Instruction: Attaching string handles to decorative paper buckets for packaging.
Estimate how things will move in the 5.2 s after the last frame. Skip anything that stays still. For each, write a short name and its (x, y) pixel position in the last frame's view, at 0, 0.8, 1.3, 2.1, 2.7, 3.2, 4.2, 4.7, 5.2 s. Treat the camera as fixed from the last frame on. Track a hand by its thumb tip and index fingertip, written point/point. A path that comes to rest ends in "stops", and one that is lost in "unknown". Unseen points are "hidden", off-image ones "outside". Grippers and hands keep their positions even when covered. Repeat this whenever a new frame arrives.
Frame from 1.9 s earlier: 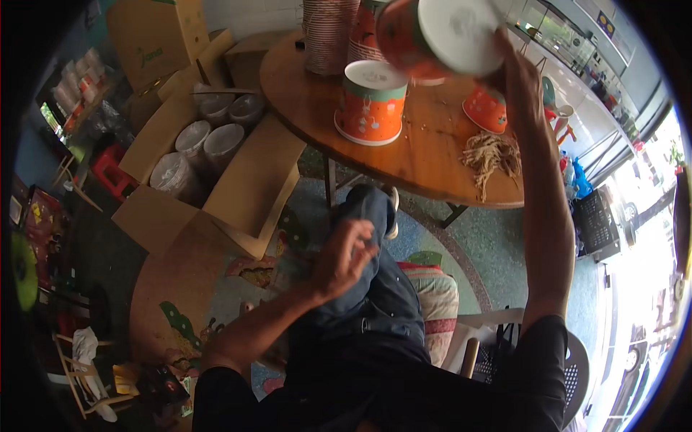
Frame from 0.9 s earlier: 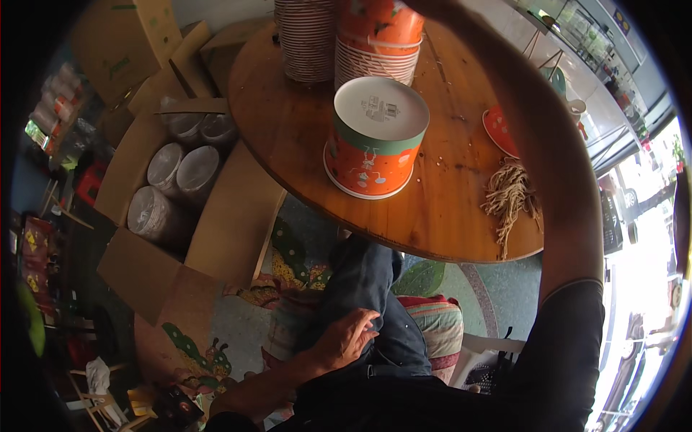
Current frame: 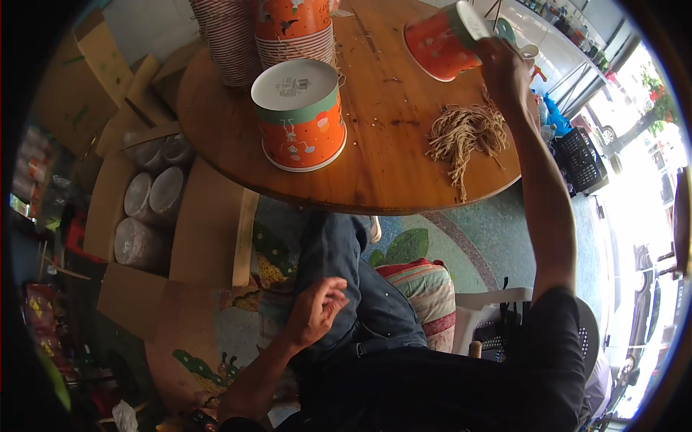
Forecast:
orange Halloween paper bucket: (447, 42) (351, 319) (364, 358) (357, 355) (362, 342) stops
left hand: (349, 301)/(348, 285) (290, 328)/(299, 318) (318, 354)/(328, 346) (354, 357)/(349, 349) (366, 358)/(355, 354) (363, 355)/(350, 351) (361, 352)/(347, 346) stops
right hand: (482, 47)/(479, 43) (450, 340)/(469, 323) (405, 349)/(402, 338) (399, 333)/(394, 324) (489, 182)/(487, 172) (460, 154)/(456, 149) (449, 158)/(450, 154) (480, 107)/(475, 100) unknown

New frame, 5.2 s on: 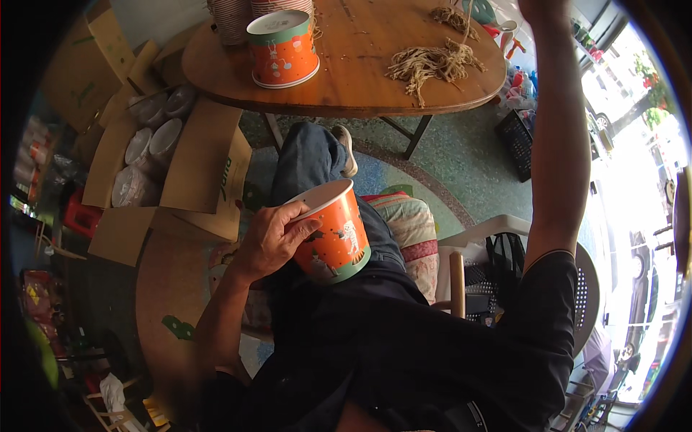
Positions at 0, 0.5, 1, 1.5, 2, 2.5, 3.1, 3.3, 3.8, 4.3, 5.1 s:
orange Halloween paper bucket: (328, 232) (327, 232) (326, 244) (324, 235) (328, 231) (331, 229) (328, 236) (328, 247) (331, 242) (325, 230) (327, 231)
tan twine string: (468, 22) (385, 109) (312, 202) (366, 203) (369, 165) (336, 191) (332, 195) (331, 197) (328, 200) (347, 225) hidden
left hand: (322, 219)/(310, 219) (317, 210)/(314, 193) (327, 213)/(322, 192) (306, 196)/(305, 197) (303, 194)/(303, 196) (319, 204)/(318, 205) (320, 211)/(318, 208) (317, 204)/(318, 201) (320, 208)/(321, 202) (328, 231)/(323, 219) (337, 244)/(335, 220)

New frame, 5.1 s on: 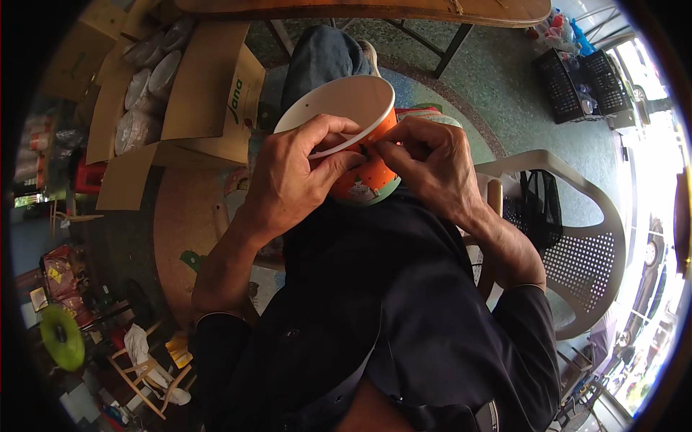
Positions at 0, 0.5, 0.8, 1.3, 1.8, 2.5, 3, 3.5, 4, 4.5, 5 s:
left hand: (361, 156)/(359, 127) (360, 141)/(370, 134) (360, 142)/(376, 140) (372, 148)/(379, 142) (359, 135)/(370, 138) (361, 133)/(375, 131) (377, 144)/(383, 146) (375, 145)/(382, 143) (370, 134)/(374, 135) (359, 133)/(367, 133) (363, 130)/(373, 131)
right hand: (385, 149)/(386, 147) (387, 152)/(387, 151) (387, 154)/(389, 154) (391, 160)/(391, 162) (389, 154)/(381, 153) (388, 145)/(387, 152) (393, 153)/(388, 157) (392, 154)/(386, 157) (386, 146)/(384, 151) (388, 144)/(379, 145) (392, 140)/(388, 142)

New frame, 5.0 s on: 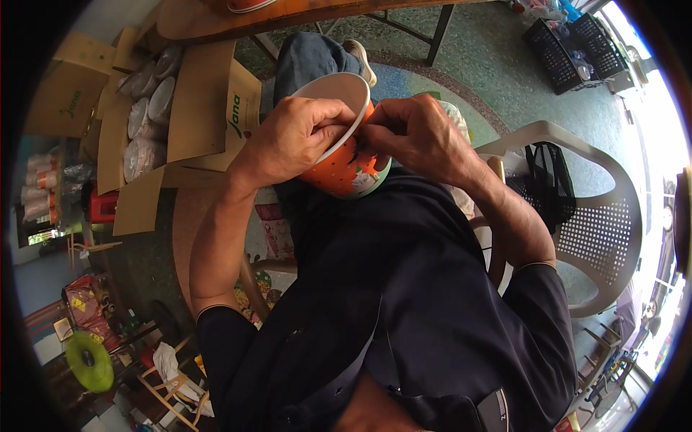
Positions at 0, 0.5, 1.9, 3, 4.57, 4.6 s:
orange Halloween paper bucket: (339, 138) (345, 138) (340, 137) (364, 140) (374, 141) (374, 141)
tan twine string: hidden hidden hidden (390, 94) (410, 118) (409, 118)
left hand: (345, 125)/(357, 125) (354, 127)/(360, 129) (347, 128)/(356, 131) (355, 80)/(374, 68) (401, 117)/(397, 127) (400, 117)/(397, 126)
right hand: (374, 130)/(372, 133) (377, 134)/(370, 137) (367, 137)/(365, 138) (377, 114)/(364, 113) (423, 137)/(421, 112) (423, 134)/(421, 111)

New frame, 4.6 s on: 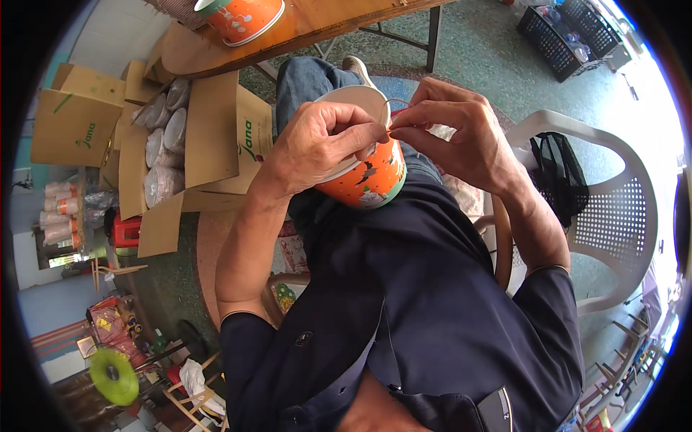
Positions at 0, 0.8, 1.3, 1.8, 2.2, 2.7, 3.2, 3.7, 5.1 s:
left hand: (380, 129)/(381, 138) (378, 128)/(379, 114) (398, 147)/(398, 129) (384, 131)/(386, 129) (384, 129)/(386, 126) (379, 132)/(379, 127) (380, 129)/(381, 127) (379, 128)/(377, 125) (379, 122)/(379, 125)
right hand: (403, 142)/(399, 121) (408, 157)/(409, 148) (411, 143)/(404, 142) (399, 131)/(394, 132) (394, 140)/(396, 140) (391, 140)/(398, 144) (396, 139)/(399, 136) (397, 141)/(397, 137) (396, 142)/(401, 114)

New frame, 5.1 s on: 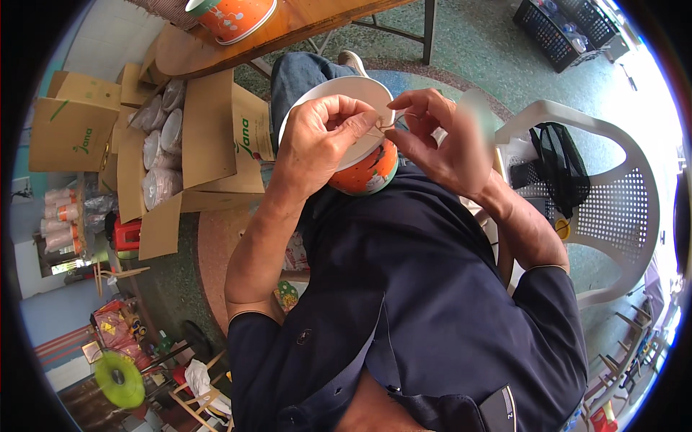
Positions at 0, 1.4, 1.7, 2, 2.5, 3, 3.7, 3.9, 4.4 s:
orange Halloween paper bucket: (350, 139) (351, 140) (348, 139) (350, 137) (359, 132) (344, 156) (318, 166) stops
tan twine string: (382, 126) (377, 129) (390, 130) (392, 139) (399, 115) (398, 57) (301, 105) (311, 105) (320, 114)
left hand: (374, 114)/(374, 118) (360, 109)/(365, 110) (377, 125)/(379, 124) (388, 143)/(385, 131) (381, 154)/(377, 156) (263, 117)/(287, 107) outside unknown
right hand: (393, 134)/(396, 105) (405, 132)/(406, 128) (407, 131)/(410, 128) (408, 141)/(411, 133) (407, 69)/(410, 94) (426, 37)/(406, 45) (359, 167)/(382, 142) (357, 168)/(380, 147) (359, 174)/(381, 152)

